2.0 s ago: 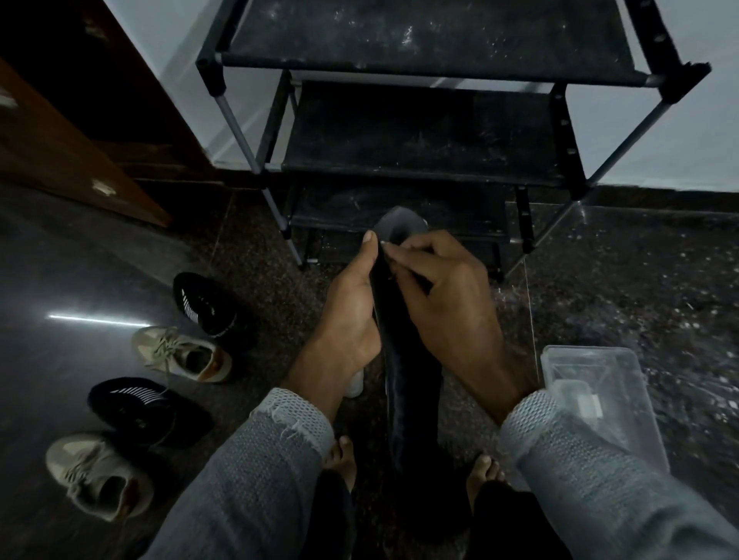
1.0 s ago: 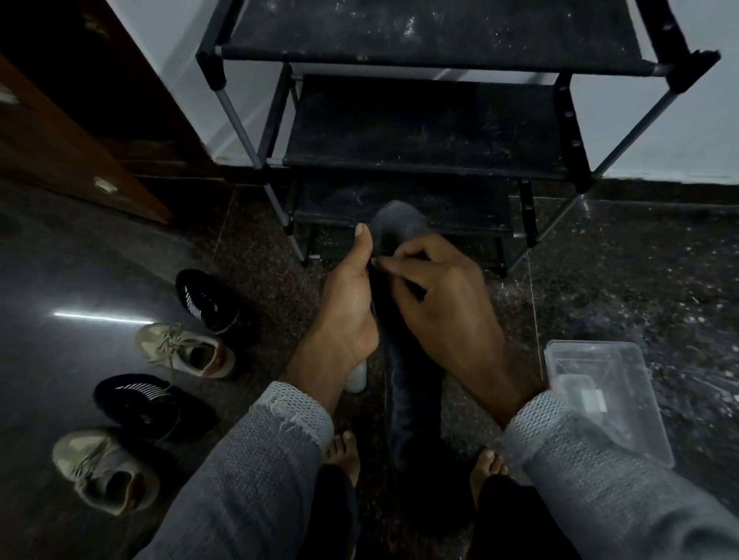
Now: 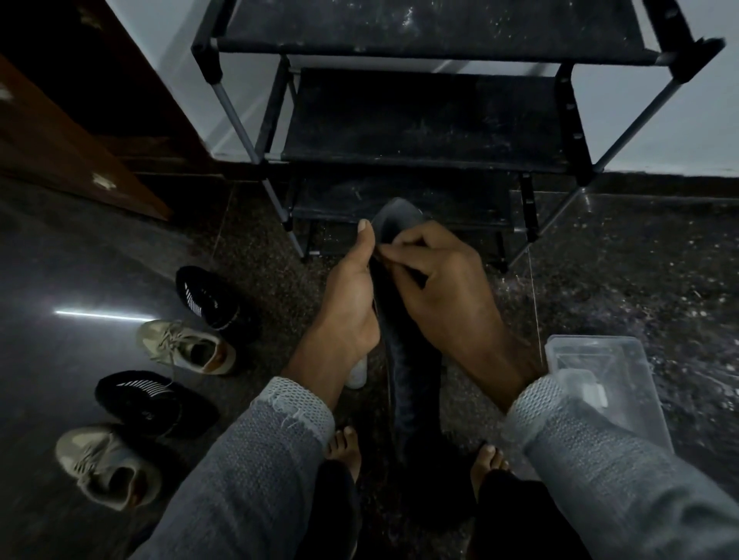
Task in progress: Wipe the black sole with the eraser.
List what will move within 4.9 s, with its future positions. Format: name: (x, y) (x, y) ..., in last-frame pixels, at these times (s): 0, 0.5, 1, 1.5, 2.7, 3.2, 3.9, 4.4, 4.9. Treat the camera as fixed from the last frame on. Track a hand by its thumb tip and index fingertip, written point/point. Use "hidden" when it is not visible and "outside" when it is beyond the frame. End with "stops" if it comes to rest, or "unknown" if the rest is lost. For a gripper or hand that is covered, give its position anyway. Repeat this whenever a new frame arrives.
black insole: (405, 330) (402, 329) (397, 328) (396, 325) (427, 330) (427, 332) (413, 331) stops
small white eraser: (379, 248) (368, 260) (365, 274) (362, 279) (411, 235) (411, 233) (392, 258) (407, 252) (401, 253)
left hand: (368, 223)/(418, 236) (361, 220)/(411, 235) (356, 220)/(408, 238) (346, 220)/(401, 236) (381, 233)/(426, 244) (384, 231)/(430, 245) (375, 229)/(417, 244) stops
right hand: (392, 257)/(379, 243) (385, 266)/(372, 252) (376, 277)/(364, 267) (377, 278)/(365, 270) (422, 234)/(412, 226) (423, 231)/(414, 224) (407, 260)/(394, 253) (420, 252)/(409, 249) (417, 252)/(404, 248)

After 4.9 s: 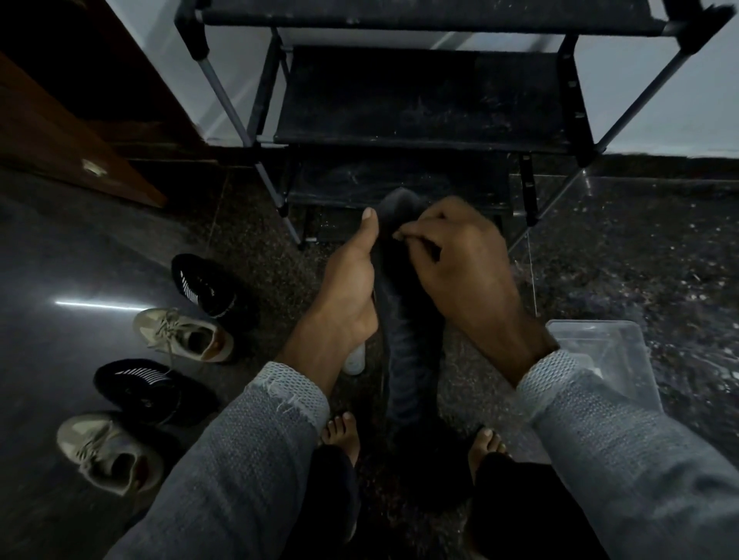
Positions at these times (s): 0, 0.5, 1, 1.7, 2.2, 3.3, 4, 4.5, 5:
black insole: (411, 312) (403, 303) (413, 279) (403, 268) (408, 269) (394, 272) (418, 279) stops
small white eraser: (396, 236) (407, 227) (433, 207) (406, 230) (402, 225) (387, 233) (421, 207) (415, 208) (411, 210)
left hand: (371, 215)/(416, 227) (355, 205)/(401, 220) (379, 207)/(419, 220) (358, 203)/(408, 213) (362, 208)/(413, 217) (364, 207)/(415, 218) (382, 214)/(430, 220) (379, 213)/(424, 221) (385, 216)/(430, 222)
right hand: (412, 234)/(399, 230) (417, 227)/(411, 222) (442, 212)/(442, 207) (417, 231)/(406, 226) (415, 229)/(405, 221) (404, 244)/(389, 229) (434, 211)/(424, 206) (431, 215)/(417, 206) (424, 219)/(412, 208)

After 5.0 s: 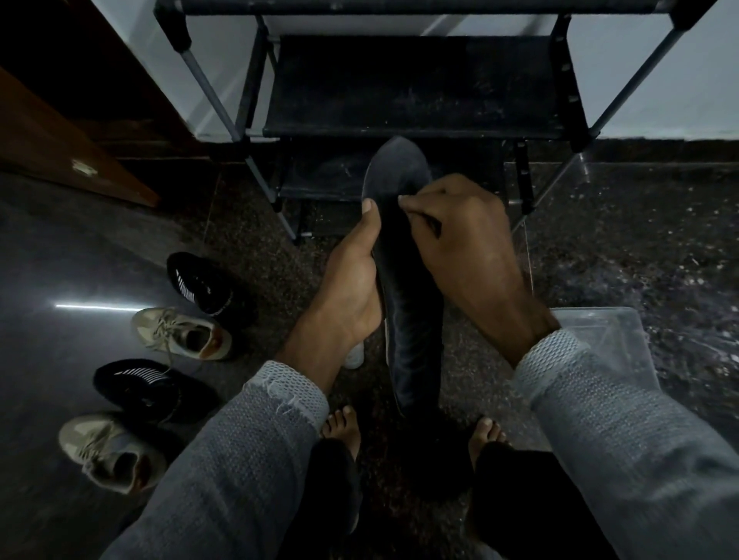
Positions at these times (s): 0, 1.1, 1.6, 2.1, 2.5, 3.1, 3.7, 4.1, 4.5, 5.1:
black insole: (408, 270) (408, 278) (388, 261) (401, 232) (388, 221) (393, 221) (379, 222) (394, 228) (401, 233) (390, 222)
small white eraser: (401, 200) (395, 204) (393, 236) (419, 209) (378, 236) (406, 218) (369, 238) (391, 216) (408, 207) (387, 231)
left hand: (374, 206)/(420, 211) (376, 211)/(416, 216) (348, 197)/(396, 206) (372, 204)/(413, 213) (358, 201)/(403, 212) (358, 202)/(405, 208) (357, 204)/(403, 215) (367, 205)/(413, 214) (375, 206)/(420, 211) (363, 203)/(410, 209)
right hand: (414, 208)/(402, 198) (411, 211)/(396, 200) (396, 233)/(397, 228) (427, 207)/(432, 201) (391, 232)/(389, 231) (411, 212)/(423, 211) (377, 234)/(386, 227) (401, 216)/(406, 207) (417, 204)/(423, 196) (397, 230)/(397, 220)

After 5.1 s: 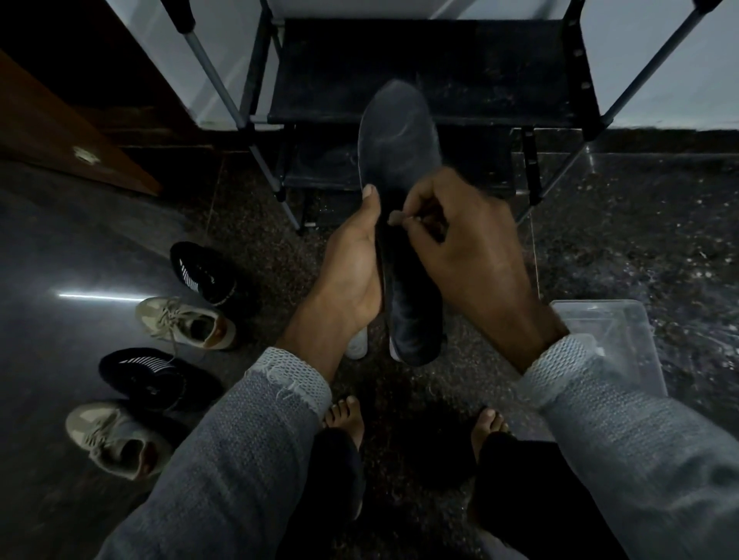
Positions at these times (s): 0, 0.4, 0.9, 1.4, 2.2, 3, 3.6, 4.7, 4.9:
black insole: (398, 210) (395, 209) (392, 210) (391, 206) (409, 188) (392, 181) (396, 176) (395, 179) (406, 181)
small white eraser: (396, 218) (400, 223) (386, 231) (376, 249) (432, 195) (381, 241) (392, 221) (389, 236) (393, 223)
left hand: (371, 190)/(419, 197) (368, 187)/(416, 193) (369, 190)/(414, 201) (365, 190)/(410, 201) (388, 193)/(420, 201) (364, 189)/(410, 204) (369, 191)/(415, 201) (371, 193)/(423, 201) (382, 197)/(434, 208)
right hand: (406, 217)/(407, 207) (410, 220)/(415, 213) (399, 229)/(401, 224) (393, 243)/(395, 242) (440, 196)/(459, 195) (395, 236)/(397, 231) (401, 215)/(413, 207) (406, 230)/(408, 217) (407, 213)/(416, 205)

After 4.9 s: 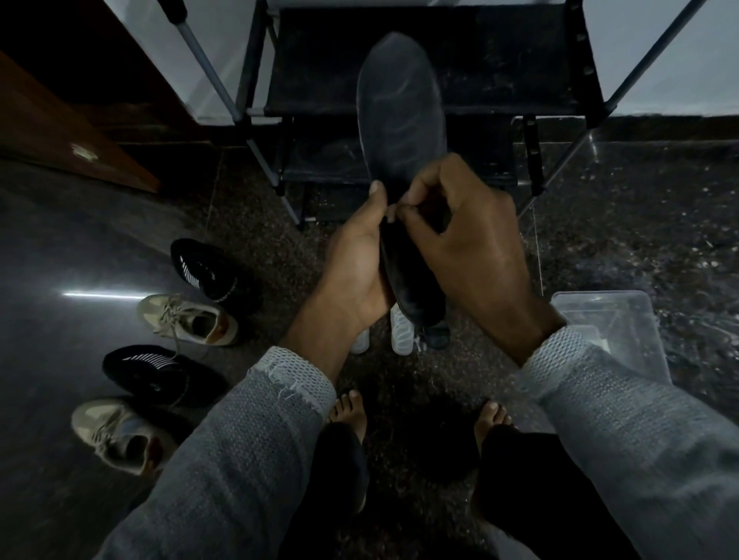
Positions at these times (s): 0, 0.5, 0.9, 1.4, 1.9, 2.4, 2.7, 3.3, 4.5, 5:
black insole: (404, 171) (402, 170) (398, 171) (391, 171) (388, 165) (381, 163) (372, 167) (379, 156) (406, 157) (413, 160)
small white eraser: (391, 214) (399, 210) (376, 239) (376, 252) (415, 201) (397, 209) (376, 240) (385, 230) (418, 178) (424, 175)
left hand: (380, 188)/(434, 198) (376, 186)/(428, 191) (370, 184)/(422, 200) (365, 182)/(417, 197) (360, 177)/(412, 182) (355, 176)/(416, 181) (342, 173)/(406, 178) (349, 169)/(412, 179) (381, 183)/(428, 192) (388, 186)/(433, 194)
right hand: (405, 203)/(415, 195) (411, 205)/(419, 196) (393, 230)/(393, 223) (391, 243)/(394, 238) (423, 201)/(443, 186) (410, 208)/(418, 201) (384, 234)/(391, 230) (393, 224)/(403, 216) (434, 176)/(439, 168) (440, 169)/(443, 166)

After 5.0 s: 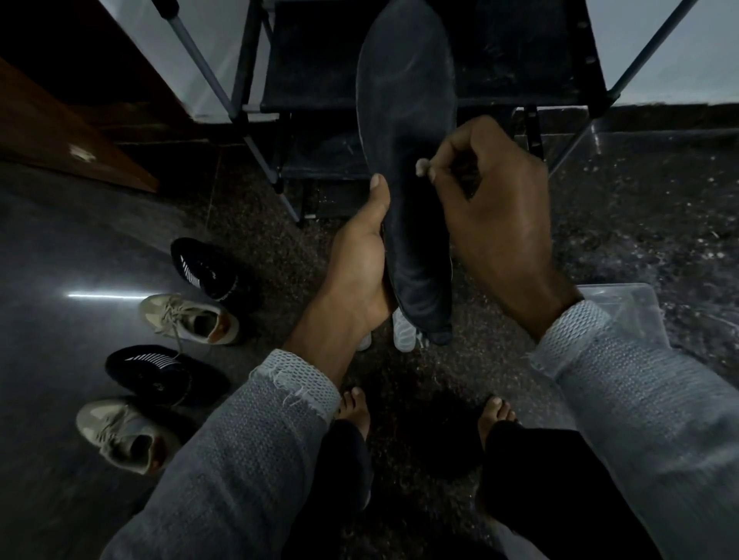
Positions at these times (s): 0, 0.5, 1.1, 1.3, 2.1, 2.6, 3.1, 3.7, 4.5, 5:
black insole: (411, 152) (398, 162) (385, 163) (386, 164) (398, 148) (386, 143) (386, 132) (385, 131) (370, 122) (364, 122)
small white eraser: (423, 167) (377, 229) (387, 227) (368, 246) (404, 211) (376, 225) (386, 215) (367, 245) (384, 239) (364, 247)
left hand: (386, 180)/(432, 188) (369, 179)/(422, 197) (358, 178)/(418, 189) (358, 175)/(413, 199) (369, 173)/(421, 176) (357, 172)/(413, 180) (353, 172)/(414, 177) (356, 176)/(415, 197) (344, 164)/(403, 165) (336, 164)/(396, 171)
right hand: (439, 162)/(442, 158) (396, 224)/(388, 222) (404, 223)/(402, 222) (389, 241)/(387, 241) (413, 210)/(438, 213) (401, 221)/(402, 227) (406, 209)/(412, 212) (390, 229)/(399, 234) (399, 228)/(411, 226) (382, 240)/(395, 241)

